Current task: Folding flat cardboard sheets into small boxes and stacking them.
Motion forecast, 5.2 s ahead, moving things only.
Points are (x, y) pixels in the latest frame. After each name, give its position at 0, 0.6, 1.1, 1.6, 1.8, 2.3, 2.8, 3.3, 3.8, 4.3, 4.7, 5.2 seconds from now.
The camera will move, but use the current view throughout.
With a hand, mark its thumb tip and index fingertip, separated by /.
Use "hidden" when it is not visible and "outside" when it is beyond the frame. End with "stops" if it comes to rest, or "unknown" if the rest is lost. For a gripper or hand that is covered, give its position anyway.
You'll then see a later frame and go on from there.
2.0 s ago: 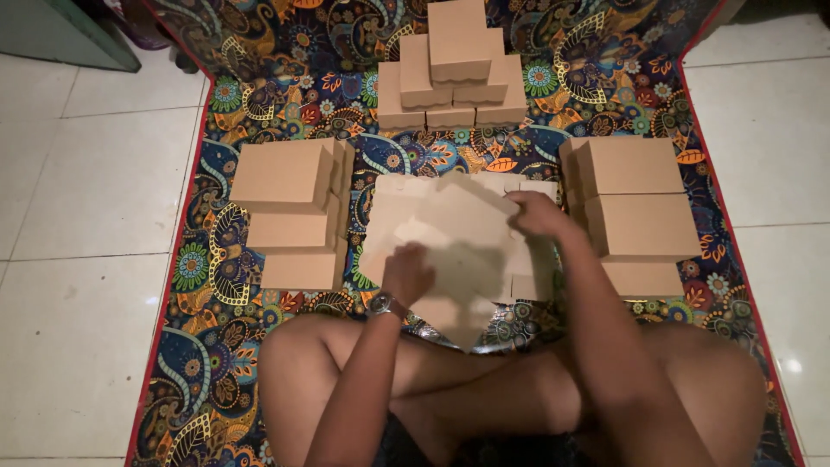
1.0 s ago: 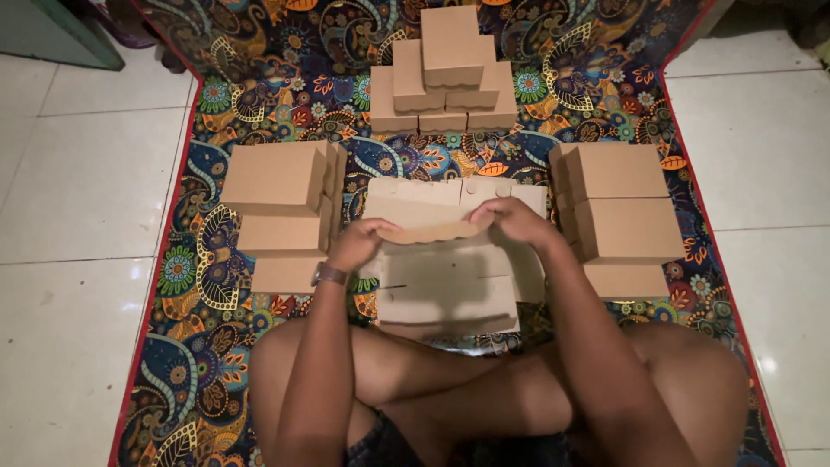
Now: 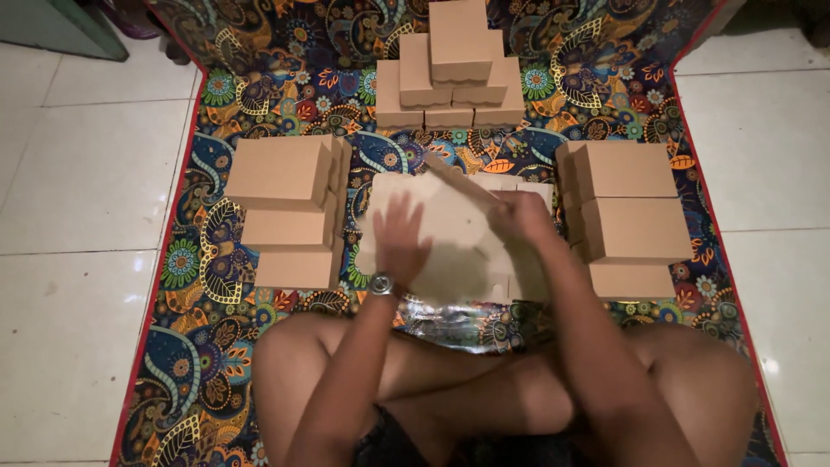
brown cardboard box blank with scalloped lid: (444, 240) (430, 237) (435, 236) (451, 219) (473, 221) (465, 217) (462, 214) (468, 216) (465, 212) stops
left hand: (430, 234)/(422, 203) (443, 277)/(433, 240) (438, 306)/(439, 247) (463, 286)/(453, 276) (491, 300)/(492, 269) (414, 249)/(396, 242) (405, 238)/(396, 239) (427, 248)/(423, 251) (432, 251)/(428, 257) (433, 250)/(431, 254) (432, 249)/(426, 252) (442, 253)/(438, 254)
right hand: (494, 221)/(485, 209) (451, 245)/(446, 222) (453, 238)/(458, 218) (512, 150)/(505, 139) (514, 180)/(508, 176) (427, 307)/(432, 278) (428, 261)/(444, 265) (433, 260)/(431, 261) (441, 256)/(433, 252) (443, 256)/(436, 252) (445, 256)/(437, 254) (443, 254)/(441, 242)

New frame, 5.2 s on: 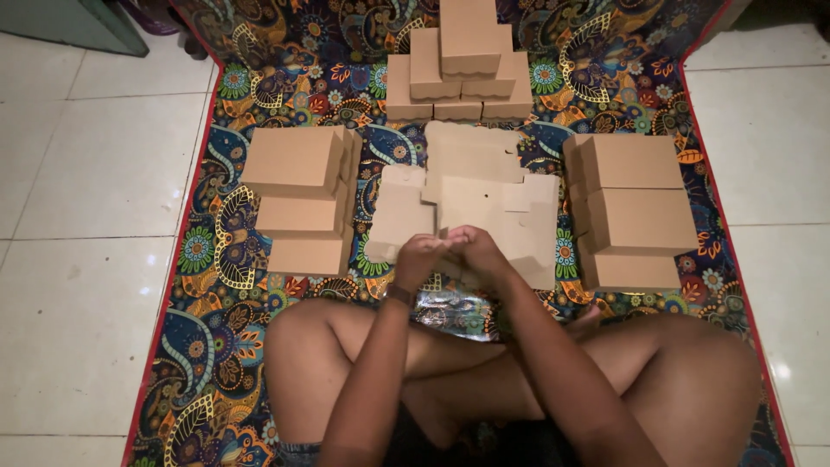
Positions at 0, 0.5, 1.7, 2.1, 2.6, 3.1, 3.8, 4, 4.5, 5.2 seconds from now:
brown cardboard box blank with scalloped lid: (475, 202) (473, 207) (449, 200) (449, 202) (446, 201) (453, 201) (454, 200) (438, 207) (487, 226) (505, 236)
left hand: (447, 247)/(443, 247) (449, 246)/(446, 245) (469, 263)/(464, 257) (458, 244)/(454, 247) (452, 244)/(457, 242) (458, 249)/(461, 240) (424, 224)/(398, 203) (422, 220)/(393, 205) (521, 261)/(497, 238) (455, 241)/(453, 242)
right hand: (448, 247)/(446, 236) (449, 247)/(441, 248) (487, 251)/(495, 248) (471, 251)/(473, 251) (463, 250)/(468, 255) (465, 250)/(463, 250) (466, 257)/(475, 255) (476, 257)/(481, 253) (501, 206)/(514, 198) (471, 238)/(467, 237)

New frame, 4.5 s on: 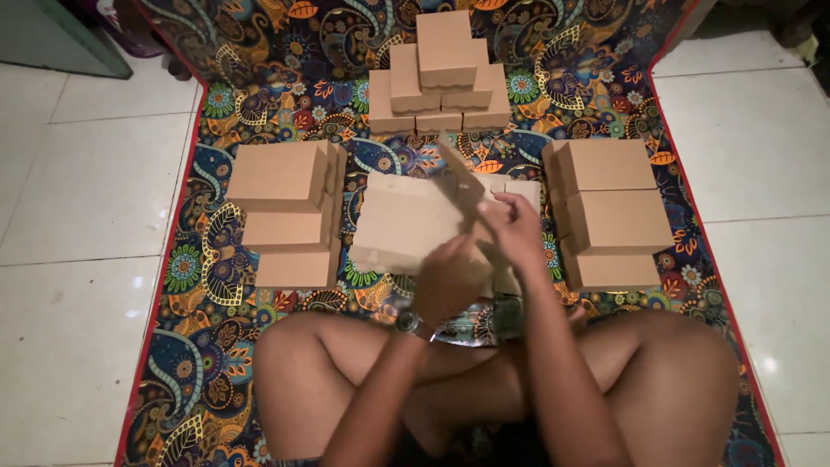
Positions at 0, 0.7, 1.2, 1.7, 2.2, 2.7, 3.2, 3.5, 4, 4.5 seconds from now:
brown cardboard box blank with scalloped lid: (464, 227) (483, 237) (480, 236) (481, 243) (482, 251) (473, 242) (416, 213) (418, 215) (402, 243) (404, 240)
left hand: (497, 258)/(473, 237) (436, 244)/(435, 246) (435, 246)/(434, 251) (429, 249)/(430, 253) (446, 248)/(424, 246) (443, 251)/(436, 256) (402, 246)/(405, 248) (407, 236)/(390, 245) (389, 217)/(388, 222) (404, 231)/(393, 216)
right hand: (477, 207)/(490, 200) (451, 240)/(447, 240) (445, 243)/(444, 244) (437, 247)/(435, 252) (443, 248)/(438, 243) (437, 251)/(433, 256) (462, 234)/(480, 222) (450, 232)/(468, 218) (420, 278)/(417, 236) (446, 256)/(440, 229)

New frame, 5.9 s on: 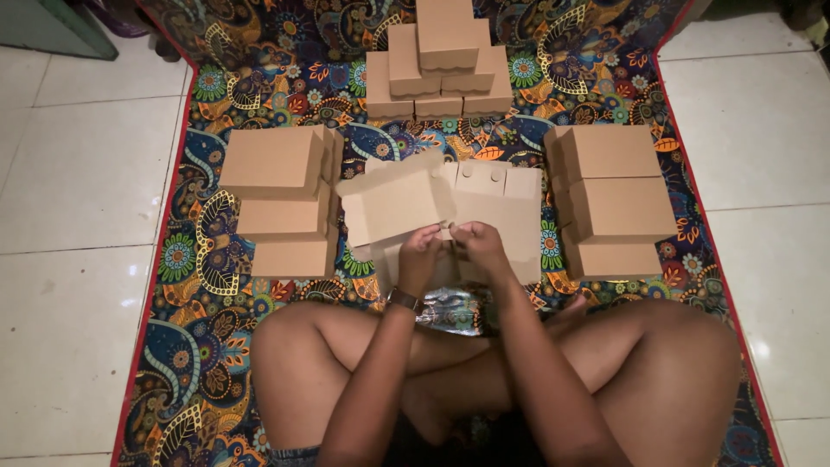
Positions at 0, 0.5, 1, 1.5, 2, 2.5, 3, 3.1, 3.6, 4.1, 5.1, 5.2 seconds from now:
brown cardboard box blank with scalloped lid: (409, 224) (408, 232) (412, 234) (416, 231) (444, 249) (450, 249) (457, 238) (456, 238) (454, 236) (457, 239) (475, 248) (475, 250)
left hand: (438, 237)/(435, 227) (444, 243)/(447, 233) (455, 248)/(456, 243) (387, 216)/(363, 198) (414, 217)/(412, 208) (424, 222)/(427, 218) (426, 217)/(431, 213) (431, 217)/(435, 215) (428, 220)/(432, 217) (428, 222)/(431, 219) (429, 229)/(427, 211) (437, 229)/(434, 209)
right hand: (449, 229)/(452, 235) (447, 234)/(453, 243) (447, 242)/(452, 248) (456, 245)/(459, 239) (447, 211)/(446, 227) (464, 209)/(465, 213) (439, 217)/(444, 213) (437, 218)/(444, 216) (438, 220)/(437, 219) (436, 221)/(435, 225) (440, 222)/(438, 232) (444, 223)/(443, 234)

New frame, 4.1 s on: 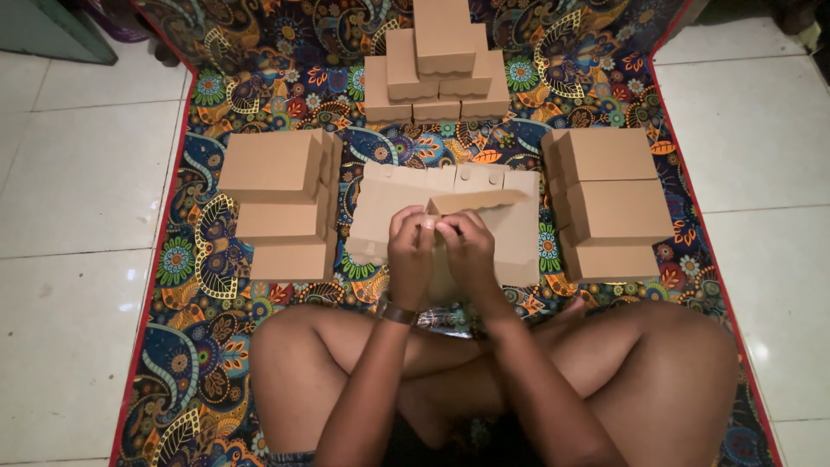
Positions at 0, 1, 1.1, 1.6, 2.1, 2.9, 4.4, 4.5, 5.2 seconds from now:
brown cardboard box blank with scalloped lid: (459, 240) (477, 250) (478, 252) (426, 238) (426, 234) (413, 237) stops
left hand: (431, 223)/(433, 221) (431, 230)/(429, 212) (439, 230)/(437, 211) (372, 215)/(370, 194) (422, 234)/(423, 230) (432, 228)/(430, 220) (429, 229)/(428, 223) (428, 228)/(427, 221) (444, 234)/(437, 222)
right hand: (438, 222)/(438, 226) (443, 223)/(440, 233) (446, 224)/(445, 236) (476, 206)/(496, 197) (463, 212)/(463, 210) (444, 222)/(443, 222) (436, 222)/(436, 221) (437, 224)/(437, 223) (437, 231)/(438, 223)

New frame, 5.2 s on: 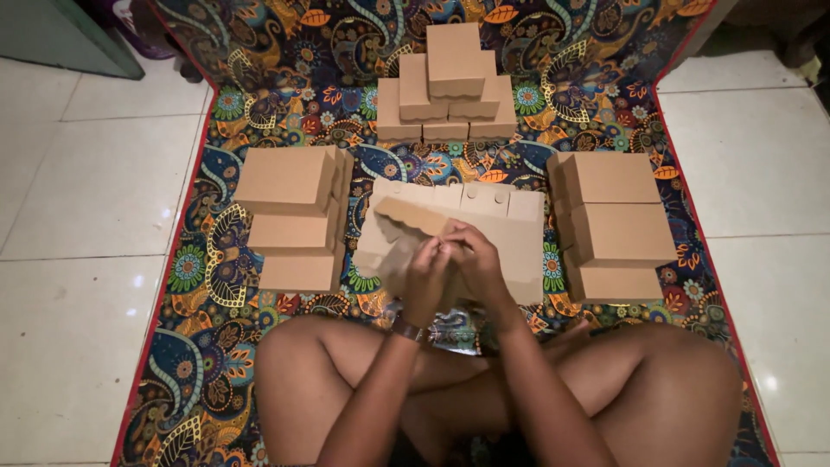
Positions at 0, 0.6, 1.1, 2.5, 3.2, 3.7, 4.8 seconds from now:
brown cardboard box blank with scalloped lid: (418, 249) (435, 246) (439, 252) (443, 263) (422, 257) stops
left hand: (450, 248)/(443, 237) (396, 244)/(368, 222) (395, 244)/(403, 224) (418, 291)/(425, 245) (431, 295)/(434, 250) (435, 292)/(432, 250) (429, 288)/(433, 251)
right hand: (443, 245)/(444, 238) (469, 225)/(482, 203) (484, 243)/(471, 218) (485, 284)/(469, 263) (431, 291)/(429, 268) stops

